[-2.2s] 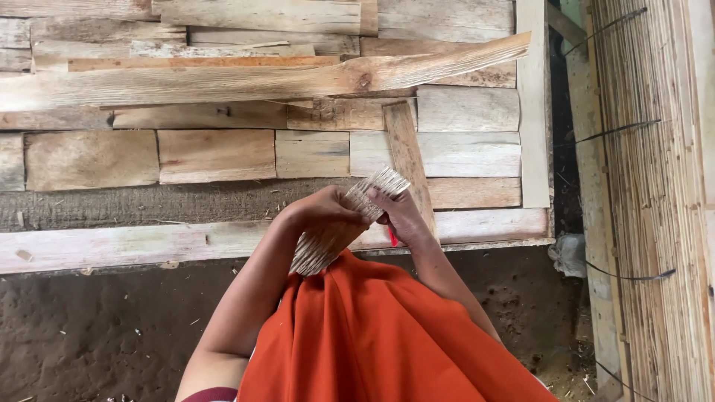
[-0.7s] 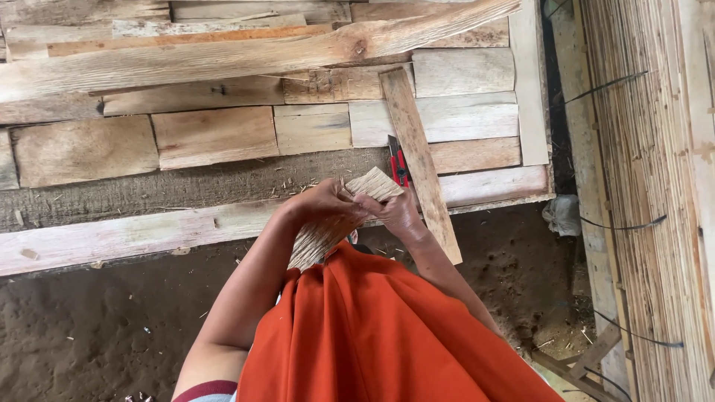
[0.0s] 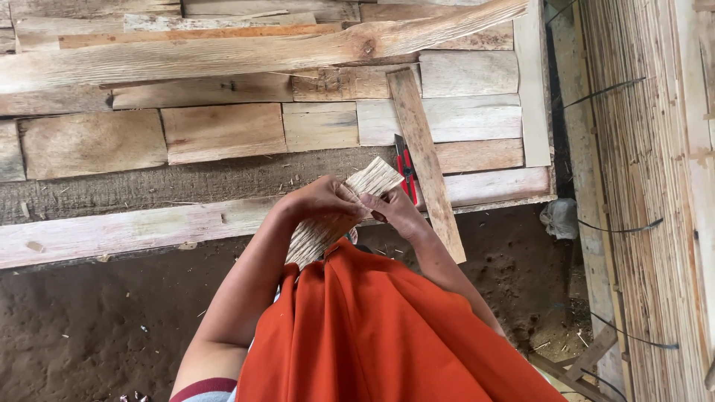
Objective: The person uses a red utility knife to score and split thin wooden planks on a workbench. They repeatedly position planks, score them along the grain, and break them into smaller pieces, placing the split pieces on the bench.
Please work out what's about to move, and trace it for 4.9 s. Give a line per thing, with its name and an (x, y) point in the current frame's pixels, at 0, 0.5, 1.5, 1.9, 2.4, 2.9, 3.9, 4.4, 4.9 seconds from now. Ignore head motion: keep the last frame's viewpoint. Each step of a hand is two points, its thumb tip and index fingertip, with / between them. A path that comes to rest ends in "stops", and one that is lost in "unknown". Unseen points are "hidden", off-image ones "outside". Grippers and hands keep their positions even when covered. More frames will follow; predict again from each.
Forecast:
short grooved veneer strip: (320, 231) (315, 231) (300, 214) (324, 209) (326, 207) (343, 202) (361, 117) (364, 118) (373, 135)
small pale veneer offcut: (377, 180) (367, 181) (346, 229) hidden hidden hidden hidden hidden hidden
left hand: (360, 212)/(360, 212) (349, 210)/(350, 209) (328, 180)/(336, 182) (363, 194)/(368, 154) (364, 182)/(367, 164) (370, 176)/(374, 148) (357, 128)/(349, 119) (351, 119)/(344, 100) (363, 135)/(363, 114)
right hand: (354, 189)/(374, 216) (358, 201)/(369, 216) (356, 228)/(363, 229) (367, 175)/(364, 173) (383, 159)/(385, 170) (379, 175)/(375, 175) (397, 174)/(398, 162) (396, 162)/(393, 151) (385, 149)/(387, 139)

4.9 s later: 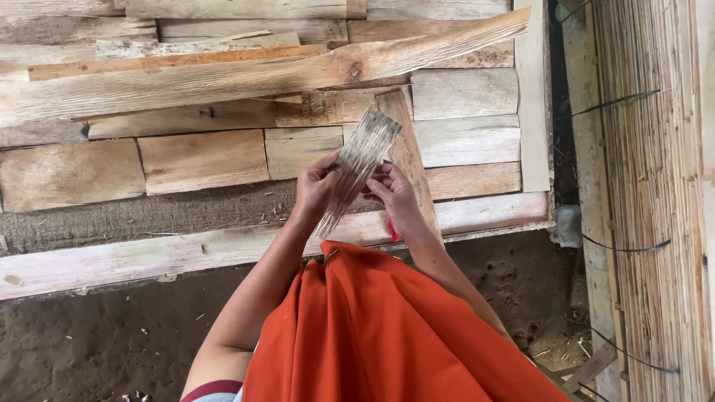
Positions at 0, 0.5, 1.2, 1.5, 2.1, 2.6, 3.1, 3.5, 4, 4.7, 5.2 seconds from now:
short grooved veneer strip: (356, 168) (337, 154) (341, 196) (339, 192) (327, 193) (336, 195) (345, 193) (348, 193) (360, 190) stops
red utility knife: (392, 223) (392, 223) (392, 223) (392, 223) (389, 188) (413, 187) (424, 189) (445, 183) (457, 176) (421, 177) (402, 178)
flat brown wooden slat: (413, 179) (413, 179) (413, 179) (413, 179) (413, 179) (413, 175) (412, 178) (429, 170) (443, 168) (444, 174) (444, 174)
left hand: (345, 169)/(346, 147) (326, 161)/(324, 151) (311, 187)/(316, 154) (331, 214)/(341, 177) (320, 213)/(326, 179) (332, 214)/(335, 179) (340, 212)/(342, 178) (343, 211)/(346, 177) (355, 209)/(358, 175) (353, 209)/(361, 184) (337, 206)/(334, 183)
right hand: (369, 182)/(372, 170) (372, 180)/(372, 172) (367, 196)/(361, 185) (373, 178)/(366, 167) (382, 214)/(397, 197) (405, 204)/(412, 187) (403, 209)/(426, 196) (423, 204)/(445, 193) (429, 196)/(449, 190) (403, 196)/(419, 187) (392, 198)/(399, 179)

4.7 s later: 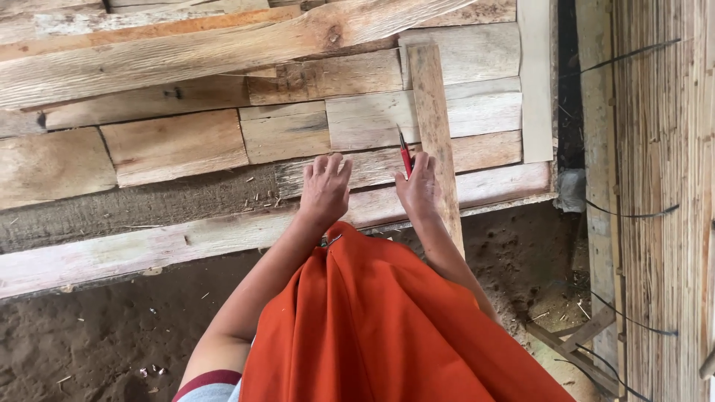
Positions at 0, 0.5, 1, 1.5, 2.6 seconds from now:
short grooved veneer strip: (351, 172) (347, 171) (347, 172) (348, 171) (332, 174)
red utility knife: (406, 160) (389, 161) (389, 159) (390, 160) (352, 133)
left hand: (342, 190)/(348, 164) (324, 189)/(320, 164) (326, 193)/(319, 171) (323, 193)/(326, 165) (303, 149)/(296, 124)
right hand: (394, 174)/(411, 163) (383, 177)/(390, 156) (383, 177)/(389, 154) (383, 177)/(391, 155) (355, 144)/(361, 142)

